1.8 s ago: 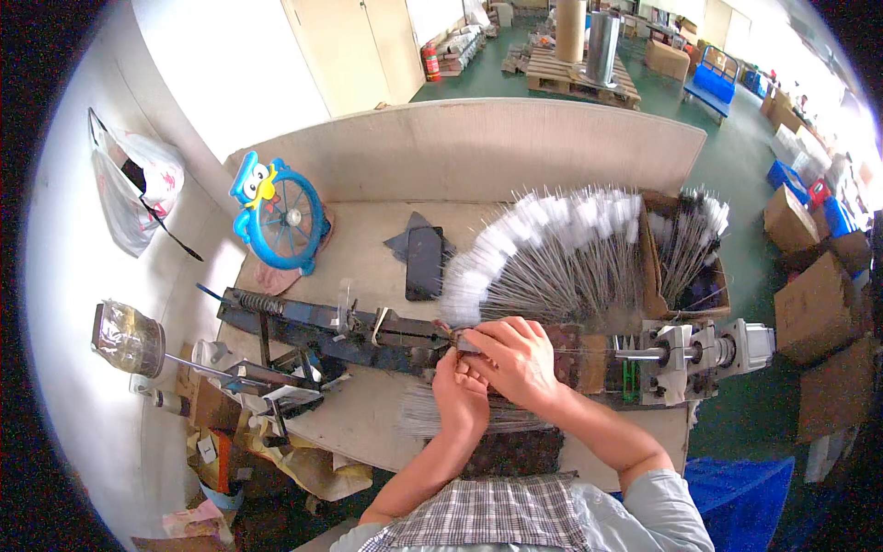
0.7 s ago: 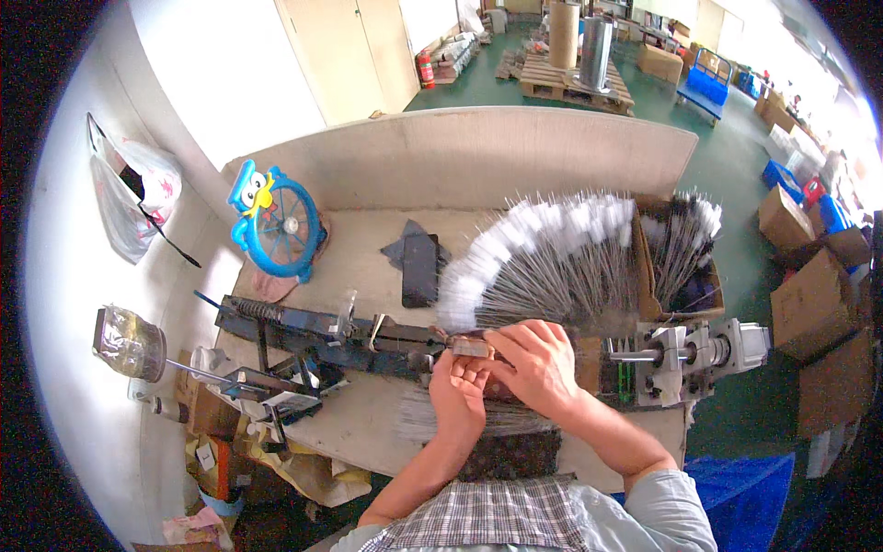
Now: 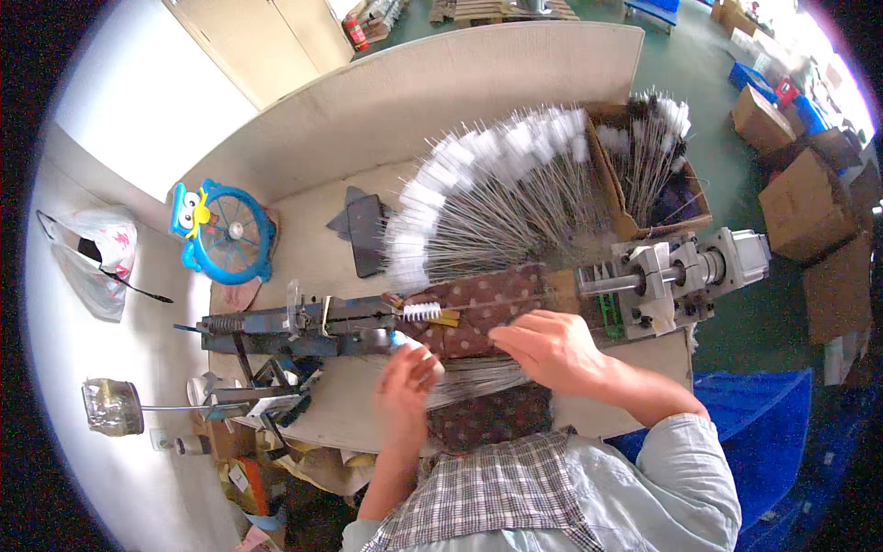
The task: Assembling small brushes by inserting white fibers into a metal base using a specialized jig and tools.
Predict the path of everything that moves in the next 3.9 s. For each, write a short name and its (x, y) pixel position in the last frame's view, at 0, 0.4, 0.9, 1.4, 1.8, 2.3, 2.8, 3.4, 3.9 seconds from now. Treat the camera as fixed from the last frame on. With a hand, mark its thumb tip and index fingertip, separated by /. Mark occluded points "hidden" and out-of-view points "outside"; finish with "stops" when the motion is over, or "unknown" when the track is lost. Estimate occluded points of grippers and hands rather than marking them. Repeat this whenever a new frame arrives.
white lever handle: (414, 352) (429, 357) (429, 357) (363, 362) (346, 370) (346, 370) (346, 370) (413, 359) (408, 353)
wire brush stem: (490, 302) (490, 302) (490, 302) (490, 302) (520, 332) (473, 243) hidden hidden hidden
wire brush stem: hidden hidden hidden hidden (582, 198) (489, 252) (511, 302) (492, 302) (492, 308)
tuft of white fibers: (421, 312) (421, 312) (421, 312) (421, 312) (462, 366) hidden hidden hidden hidden
left hand: (398, 363)/(402, 344) (268, 436)/(274, 434) (320, 419)/(327, 410) (351, 338)/(377, 345) (475, 393)/(493, 403) (515, 259)/(514, 251) (404, 380)/(403, 368) (426, 348)/(420, 365) (437, 351)/(425, 350)
right hand: (515, 348)/(501, 334) (544, 367)/(544, 361) (553, 353)/(556, 348) (557, 367)/(545, 354) (657, 260)/(645, 239) (565, 283)/(561, 277) (415, 325)/(423, 317) (412, 318)/(414, 314) (452, 355)/(437, 342)

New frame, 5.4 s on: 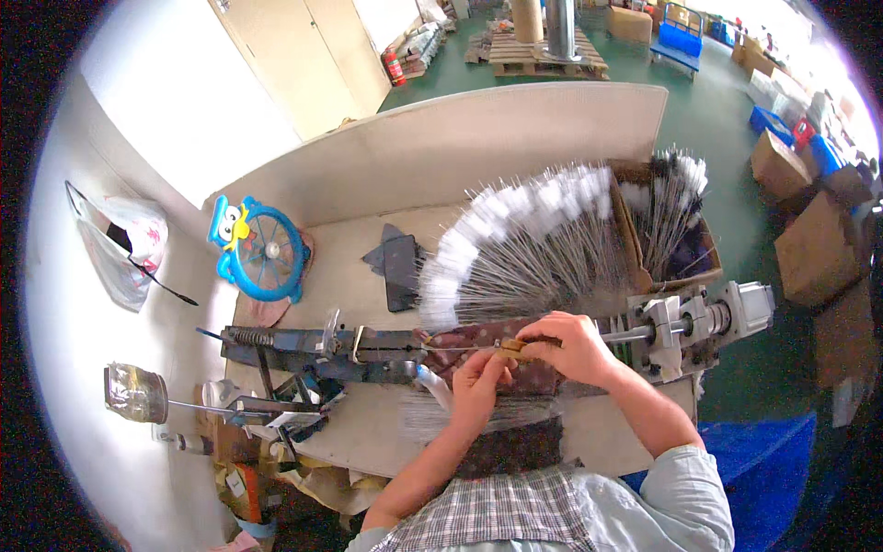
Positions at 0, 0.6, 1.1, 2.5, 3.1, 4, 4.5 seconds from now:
small yellow brass tool: (512, 348) (471, 341) (462, 350) hidden hidden hidden (463, 355)
tuft of white fibers: (497, 346) (441, 347) (440, 346) (433, 351) (431, 352) (436, 351) (443, 351)
left hand: (501, 356)/(510, 355) (448, 355)/(456, 356) (438, 349)/(467, 354) (444, 358)/(449, 355) (430, 356)/(446, 351) (449, 353)/(448, 346) (450, 354)/(450, 341)
right hand: (527, 350)/(524, 335) (491, 344)/(490, 331) (466, 347)/(469, 340) (467, 360)/(456, 344) (463, 365)/(454, 343) (468, 361)/(458, 344) (493, 358)/(496, 349)

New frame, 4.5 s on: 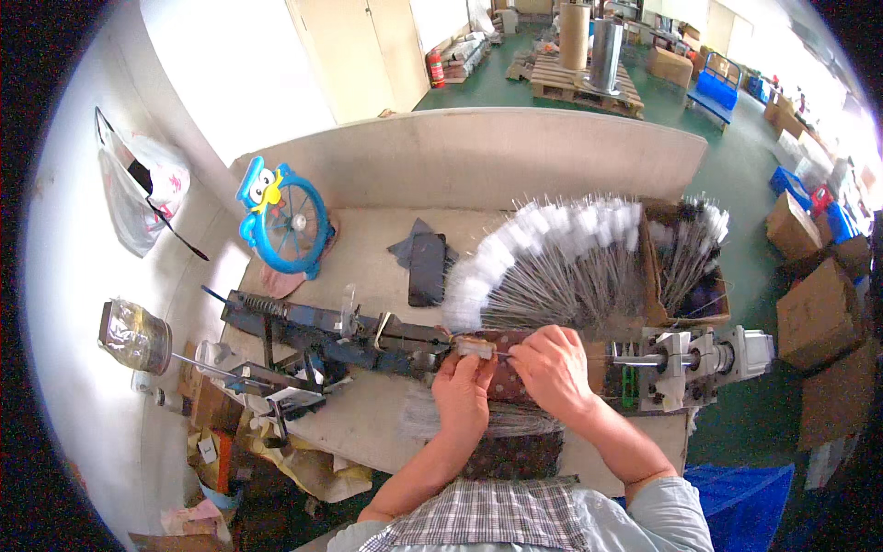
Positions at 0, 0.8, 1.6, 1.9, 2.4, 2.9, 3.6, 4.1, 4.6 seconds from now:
white lever handle: hidden (468, 383) (468, 383) (463, 372) (418, 375) (418, 375) (418, 375) (469, 386) (461, 374)
wire brush stem: (527, 355) (527, 355) (527, 355) (527, 355) (564, 383) (521, 285) hidden hidden hidden
wire brush stem: hidden hidden hidden hidden (600, 277) (530, 311) (535, 357) (539, 354) (532, 356)
tuft of white fibers: (473, 351) (493, 347) (493, 347) (493, 347) (524, 399) hidden hidden hidden hidden
left hand: (470, 356)/(471, 343) (369, 400)/(378, 396) (372, 416)/(379, 410) (487, 377)/(492, 387) (518, 416)/(527, 432) (572, 319)/(571, 313) (414, 386)/(420, 383) (461, 381)/(455, 388) (462, 385)/(453, 385)
right hand: (514, 365)/(518, 356) (556, 415)/(551, 408) (576, 418)/(570, 411) (573, 423)/(567, 414) (655, 360)/(646, 341) (612, 342)/(606, 332) (462, 357)/(465, 354) (463, 354)/(469, 353) (486, 369)/(481, 352)

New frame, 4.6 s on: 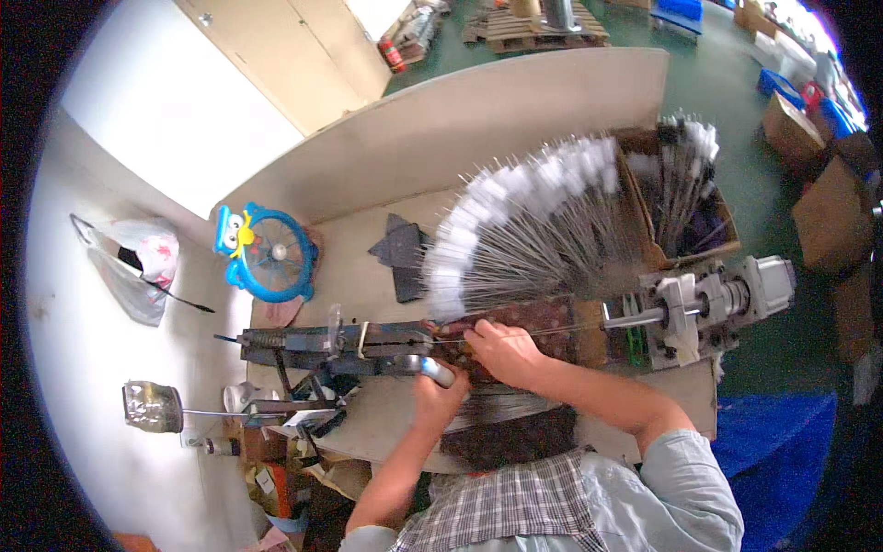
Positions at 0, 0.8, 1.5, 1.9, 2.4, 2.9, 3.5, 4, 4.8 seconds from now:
small yellow brass tool: hidden (469, 378) (512, 332) (504, 345) (456, 346) (448, 345) (437, 342) hidden hidden
tuft of white fibers: hidden (340, 400) (496, 340) (456, 340) (433, 342) (434, 343) stops
left hand: (461, 372)/(452, 374) (351, 403)/(356, 404) (504, 343)/(513, 339) (468, 345)/(476, 344) (451, 344)/(466, 348) (424, 347)/(443, 338) (455, 347)/(455, 343) (447, 348)/(452, 350) (443, 349)/(453, 347)
right hand: (481, 352)/(471, 336) (507, 371)/(481, 359) (532, 333)/(528, 316) (524, 342)/(520, 329) (463, 337)/(465, 327) (451, 351)/(449, 328) (479, 351)/(467, 334) (467, 354)/(458, 337) (467, 353)/(461, 336)

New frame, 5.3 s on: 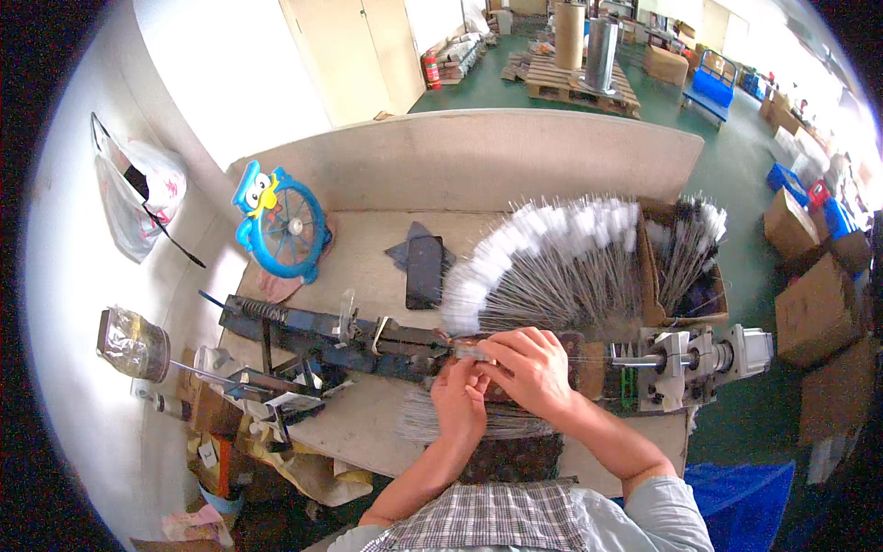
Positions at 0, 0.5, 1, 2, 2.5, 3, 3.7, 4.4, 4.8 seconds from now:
white lever handle: (476, 379) (476, 379) (476, 379) (469, 392) (395, 381) stops
wire brush stem: (531, 356) (531, 356) (531, 356) (531, 356) (531, 356) (572, 357) hidden hidden hidden
tuft of white fibers: (470, 352) (484, 355) (490, 352) (490, 352) (490, 352) hidden hidden hidden hidden
left hand: (465, 359)/(468, 354) (427, 361)/(467, 351) (347, 408)/(355, 403) (445, 395)/(448, 387) (415, 395)/(449, 407) (593, 365)/(594, 350) (553, 382)/(561, 373) (557, 349)/(564, 359) (535, 365)/(540, 366)
right hand: (489, 369)/(488, 349) (513, 373)/(512, 362) (518, 424)/(512, 417) (541, 428)/(539, 420) (530, 426)/(532, 416) (536, 418)/(537, 407) (586, 421)/(584, 416) (614, 365)/(612, 347) (591, 373)/(587, 362)

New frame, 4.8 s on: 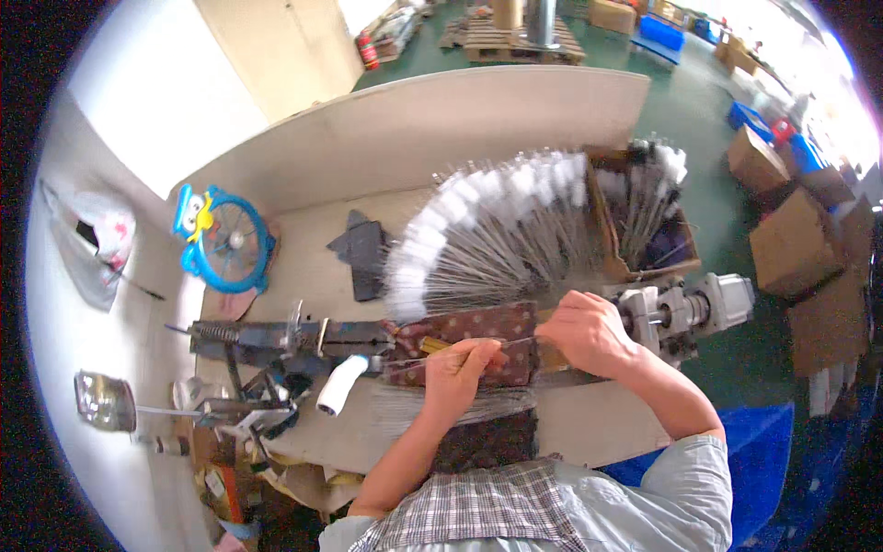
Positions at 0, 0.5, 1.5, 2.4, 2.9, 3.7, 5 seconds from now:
white lever handle: (341, 385) (341, 385) (421, 379) (408, 380) (408, 380) hidden hidden
small yellow brass tool: (433, 345) hidden hidden (446, 365) (465, 360) (463, 334) hidden
wire brush stem: (469, 352) (490, 339) (491, 336) (484, 334) (484, 334) (477, 337) (487, 337)
tuft of white fibers: hidden hidden hidden (296, 402) (349, 398) (419, 340) (408, 342)
left hand: (488, 344)/(496, 344) (371, 388)/(387, 388) (428, 381)/(424, 382) (296, 405)/(309, 405) (353, 407)/(358, 405) (419, 349)/(431, 349) (411, 349)/(414, 343)
right hand: (552, 344)/(546, 334) (408, 346)/(407, 340) (421, 353)/(418, 344) (463, 367)/(453, 361) (489, 360)/(469, 346) (482, 336)/(479, 323) (429, 356)/(422, 341)

